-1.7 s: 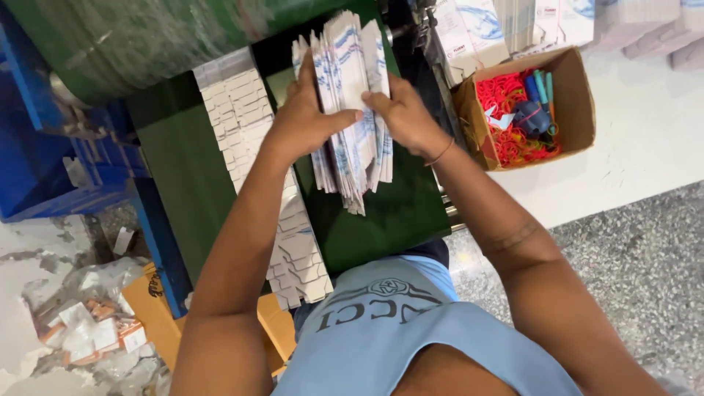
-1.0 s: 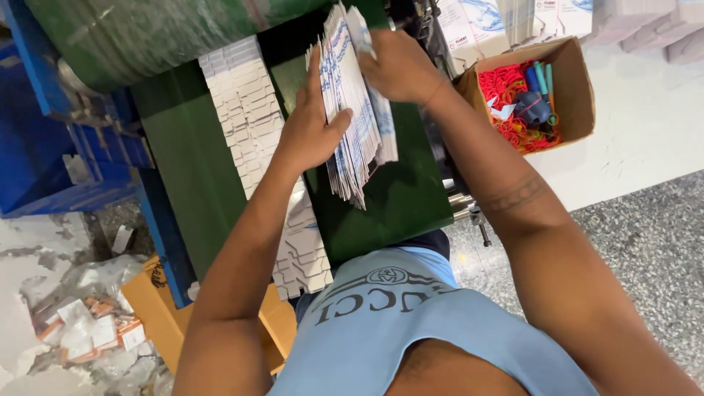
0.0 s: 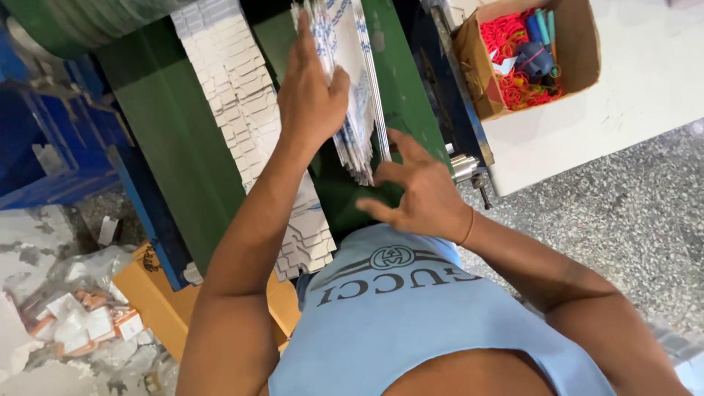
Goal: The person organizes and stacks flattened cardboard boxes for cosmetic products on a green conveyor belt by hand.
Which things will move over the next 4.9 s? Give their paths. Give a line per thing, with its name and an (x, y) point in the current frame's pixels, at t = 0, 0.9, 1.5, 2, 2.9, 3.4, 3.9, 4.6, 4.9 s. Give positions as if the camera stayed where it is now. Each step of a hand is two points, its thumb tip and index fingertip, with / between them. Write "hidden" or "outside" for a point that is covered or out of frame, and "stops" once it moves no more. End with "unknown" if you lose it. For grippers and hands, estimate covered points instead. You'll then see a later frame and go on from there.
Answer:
stack of flattened white-and-blue cartons: (352, 86) (367, 75) (385, 104) (375, 122) (356, 120) (379, 126) (381, 129) (391, 136) (398, 142)
left hand: (340, 72)/(298, 14) (356, 66)/(301, 12) (353, 77)/(325, 55) (343, 108)/(332, 100) (292, 91)/(280, 81) (290, 96)/(283, 99) (310, 113)/(316, 122) (332, 160)/(288, 79) (360, 172)/(345, 90)
right hand: (369, 200)/(382, 182) (358, 188)/(415, 100) (389, 134)/(387, 47) (372, 162)/(370, 57) (374, 155)/(375, 91) (370, 162)/(353, 75) (370, 165)/(358, 75) (377, 176)/(365, 77) (403, 209)/(386, 92)

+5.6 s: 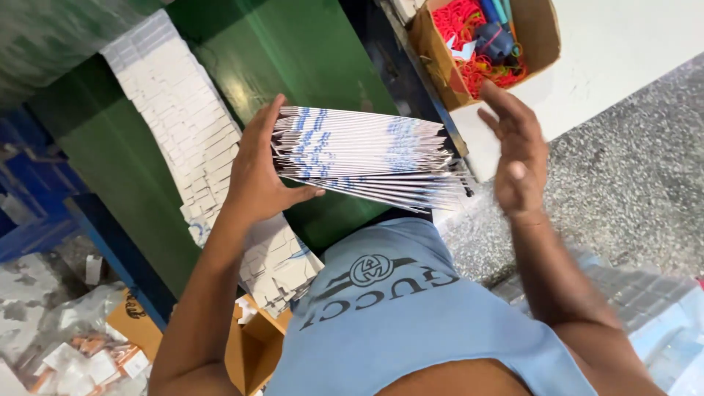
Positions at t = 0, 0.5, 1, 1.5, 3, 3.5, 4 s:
stack of flattened white-and-blue cartons: (365, 154) (355, 157) (351, 149) (461, 112) hidden hidden hidden
overlapping row of flattened white cartons: (207, 160) (207, 160) (207, 160) (207, 160) (210, 187) (224, 198) (252, 204)
left hand: (326, 191)/(276, 98) (333, 188)/(276, 110) (330, 184)/(278, 107) (255, 163)/(236, 146) (247, 275)/(187, 286) (267, 288)/(199, 301) (262, 272)/(192, 280)
right hand: (469, 179)/(467, 104) (401, 219)/(410, 131) (366, 189)/(356, 113) (488, 138)/(451, 112) unknown

